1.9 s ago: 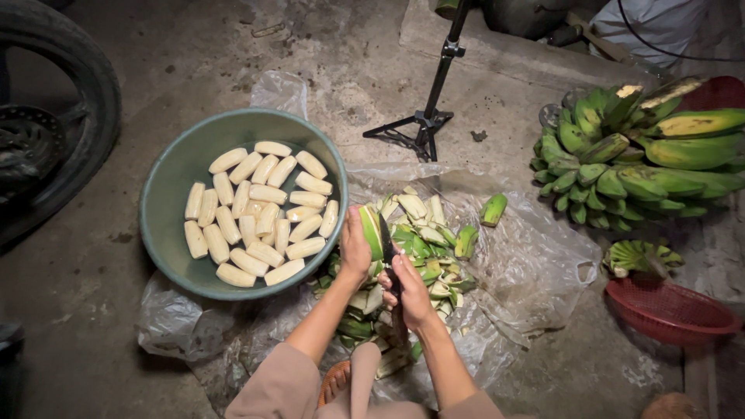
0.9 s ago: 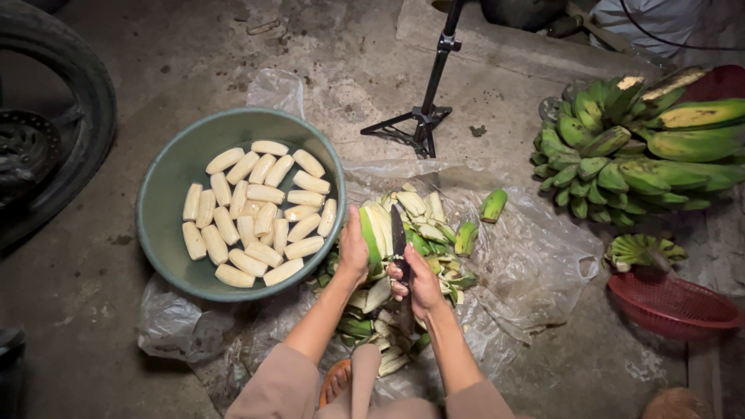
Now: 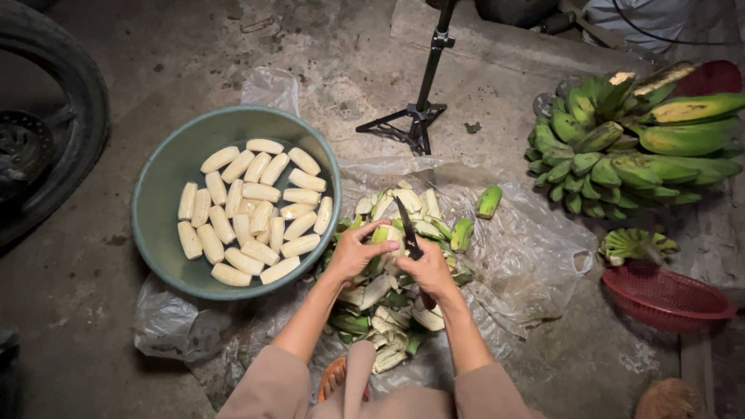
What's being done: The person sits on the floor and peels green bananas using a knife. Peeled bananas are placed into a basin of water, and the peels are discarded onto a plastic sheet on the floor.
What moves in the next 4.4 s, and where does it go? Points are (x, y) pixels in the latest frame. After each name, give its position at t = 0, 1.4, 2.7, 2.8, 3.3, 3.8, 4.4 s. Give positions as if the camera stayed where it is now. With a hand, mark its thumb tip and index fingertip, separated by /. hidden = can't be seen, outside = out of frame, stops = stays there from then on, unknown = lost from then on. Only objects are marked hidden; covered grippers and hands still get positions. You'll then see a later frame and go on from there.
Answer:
dark-bladed knife: (412, 244) (426, 255) (406, 245) (406, 245) (412, 246) (387, 258) (410, 256)
partly peeled banana: (385, 239) (372, 243) (376, 255) (376, 254) (360, 237) stops
left hand: (393, 247)/(390, 227) (362, 216)/(375, 227) (378, 225)/(380, 237) (378, 226)/(381, 240) (340, 211)/(358, 218) (323, 212)/(337, 207) (326, 212)/(340, 209)
right hand: (395, 259)/(393, 244) (409, 238)/(419, 227) (385, 257)/(388, 247) (386, 257)/(388, 248) (397, 250)/(405, 240) (391, 256)/(387, 256) (387, 258)/(391, 248)

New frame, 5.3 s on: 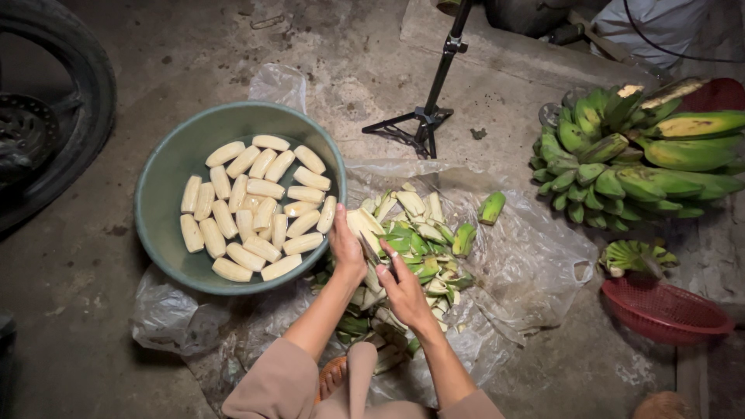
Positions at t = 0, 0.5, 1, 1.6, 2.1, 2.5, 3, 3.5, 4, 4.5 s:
dark-bladed knife: (378, 262) (385, 259) (393, 259) (412, 248) (415, 247) (414, 252) (415, 252) (415, 254) (418, 252) (424, 249)
partly peeled banana: (363, 230) (365, 232) (366, 236) (386, 243) (393, 244) (394, 249) stops
left hand: (336, 208)/(342, 201) (339, 210)/(340, 204) (345, 208)/(357, 210) (383, 220)/(390, 231) (405, 240)/(395, 230) (403, 240)/(400, 236) (389, 233)/(391, 242) (390, 236)/(386, 245) (386, 231)/(387, 243) (391, 228)/(392, 239)
right hand: (380, 267)/(382, 242) (382, 266)/(385, 244) (397, 259)/(390, 248) (383, 263)/(390, 248) (389, 266)/(394, 247) (395, 263)/(398, 252) (392, 261)/(397, 250) (394, 258)/(399, 249) (397, 256)/(403, 248) (403, 252)/(404, 244)

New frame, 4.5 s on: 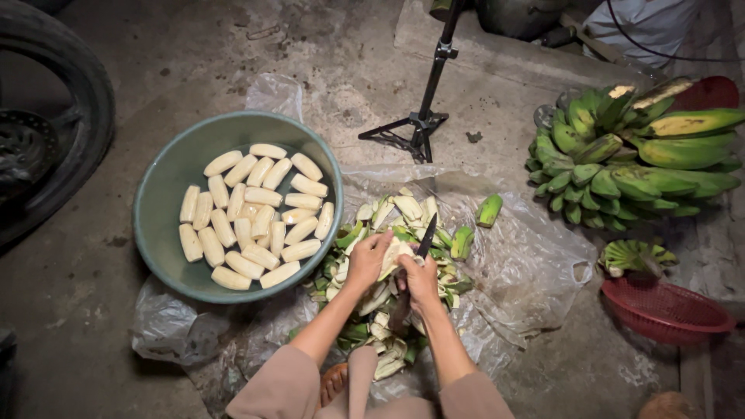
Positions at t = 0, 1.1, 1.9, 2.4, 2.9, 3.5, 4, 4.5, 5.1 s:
dark-bladed knife: (421, 253) (407, 259) (414, 262) (380, 262) (384, 261) (394, 259) (395, 255) (405, 261) (391, 266)
partly peeled banana: (396, 254) (388, 244) (367, 246) (357, 242) (370, 249) (377, 258) (377, 261) (366, 255) (356, 255)
left hand: (387, 233)/(389, 244) (399, 241)/(385, 237) (353, 219)/(373, 234) (335, 218)/(353, 226) (357, 221)/(372, 231) (372, 227)/(384, 243) (380, 232)/(388, 251) (367, 222)/(391, 241) (356, 226)/(368, 237)
right hand: (400, 256)/(402, 248) (389, 271)/(390, 258) (397, 269)/(405, 255) (384, 273)/(382, 249) (383, 271)/(387, 246) (393, 267)/(399, 242) (396, 261)/(399, 240) (409, 250)/(397, 261) (391, 251)/(383, 247)

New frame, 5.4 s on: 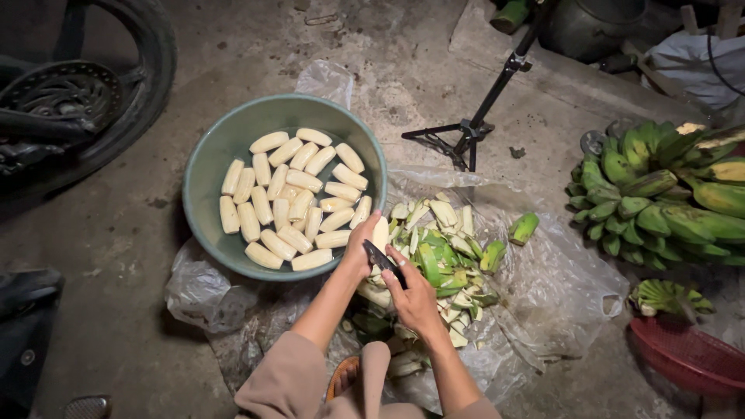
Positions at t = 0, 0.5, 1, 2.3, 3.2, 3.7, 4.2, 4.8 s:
dark-bladed knife: (387, 264) (418, 256) (436, 258) hidden (447, 266) (420, 263) (426, 261) (431, 258)
partly peeled banana: (380, 237) (388, 254) (340, 199) hidden hidden hidden hidden hidden
short green banana: (524, 228) (524, 228) (524, 228) (529, 223) (434, 240) (412, 233) (416, 236) (418, 241)
left hand: (376, 212)/(382, 222) (391, 224)/(398, 237) (387, 219)/(367, 205) (389, 210)/(380, 185) (434, 223)/(439, 237) (398, 210)/(415, 230) (407, 217)/(409, 221) (409, 222)/(398, 219)
right hand: (385, 273)/(389, 248) (410, 254)/(418, 233) (433, 260)/(422, 261) (507, 235)/(523, 244) (428, 264)/(426, 267) (421, 278)/(427, 255) (425, 272)/(429, 254) (431, 264)/(429, 245)

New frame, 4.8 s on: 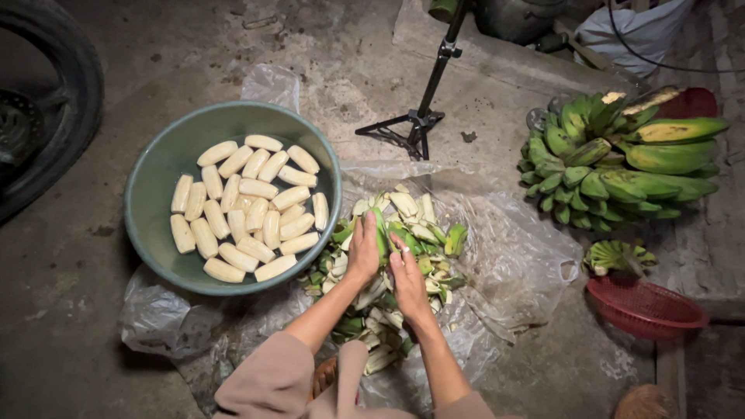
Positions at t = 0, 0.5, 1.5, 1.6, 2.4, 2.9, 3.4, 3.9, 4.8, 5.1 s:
dark-bladed knife: (393, 248) (391, 247) (391, 240) (391, 240) (408, 241) (416, 242) (411, 238) (413, 240) (375, 247) (376, 244)
short green banana: (378, 233) (379, 233) (377, 230) (377, 229) (380, 238) (390, 243) (390, 244) (384, 244) (363, 226) (366, 226)
left hand: (368, 215)/(360, 214) (372, 219)/(365, 206) (381, 228)/(370, 212) (383, 228)/(370, 212) (375, 225)/(377, 222) (385, 229)/(389, 219) (386, 230)/(390, 222) (369, 218)/(390, 233) (344, 206)/(347, 204) (349, 206)/(340, 203)
right hand: (394, 254)/(391, 236) (395, 249)/(394, 233) (392, 249)/(393, 233) (393, 249)/(395, 232) (400, 243)/(388, 233) (392, 251)/(395, 233) (392, 248)/(398, 230) (393, 248)/(395, 233) (378, 261)/(380, 240) (380, 257)/(382, 242)

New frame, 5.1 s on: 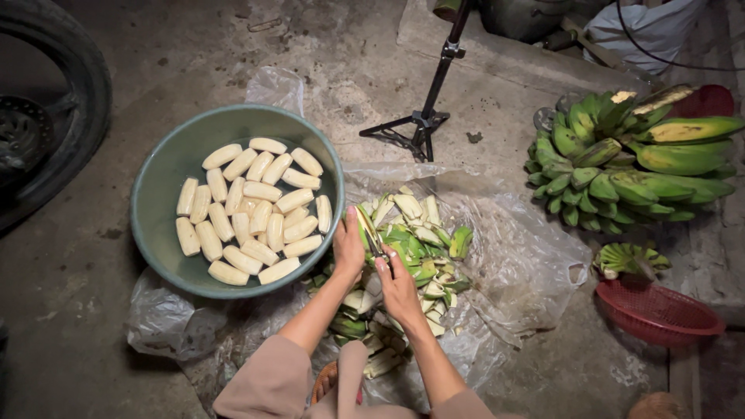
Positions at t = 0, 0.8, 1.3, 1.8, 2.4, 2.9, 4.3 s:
dark-bladed knife: (377, 248) (416, 253) (404, 243) (409, 243) (419, 247) (420, 251) (423, 251)
short green banana: (367, 230) (376, 237) (383, 248) (388, 251) (380, 250) (387, 253) (395, 252)
left hand: (350, 210)/(342, 207) (366, 215)/(378, 219) (387, 231)/(380, 231) (391, 230)/(387, 230) (380, 223)/(389, 234) (392, 235)/(392, 233) (400, 273)/(393, 239)
right hand: (381, 261)/(384, 246) (394, 252)/(402, 238) (387, 258)/(391, 236) (389, 255)/(393, 237) (402, 257)/(401, 241) (400, 257)/(399, 246) (407, 259)/(403, 253)

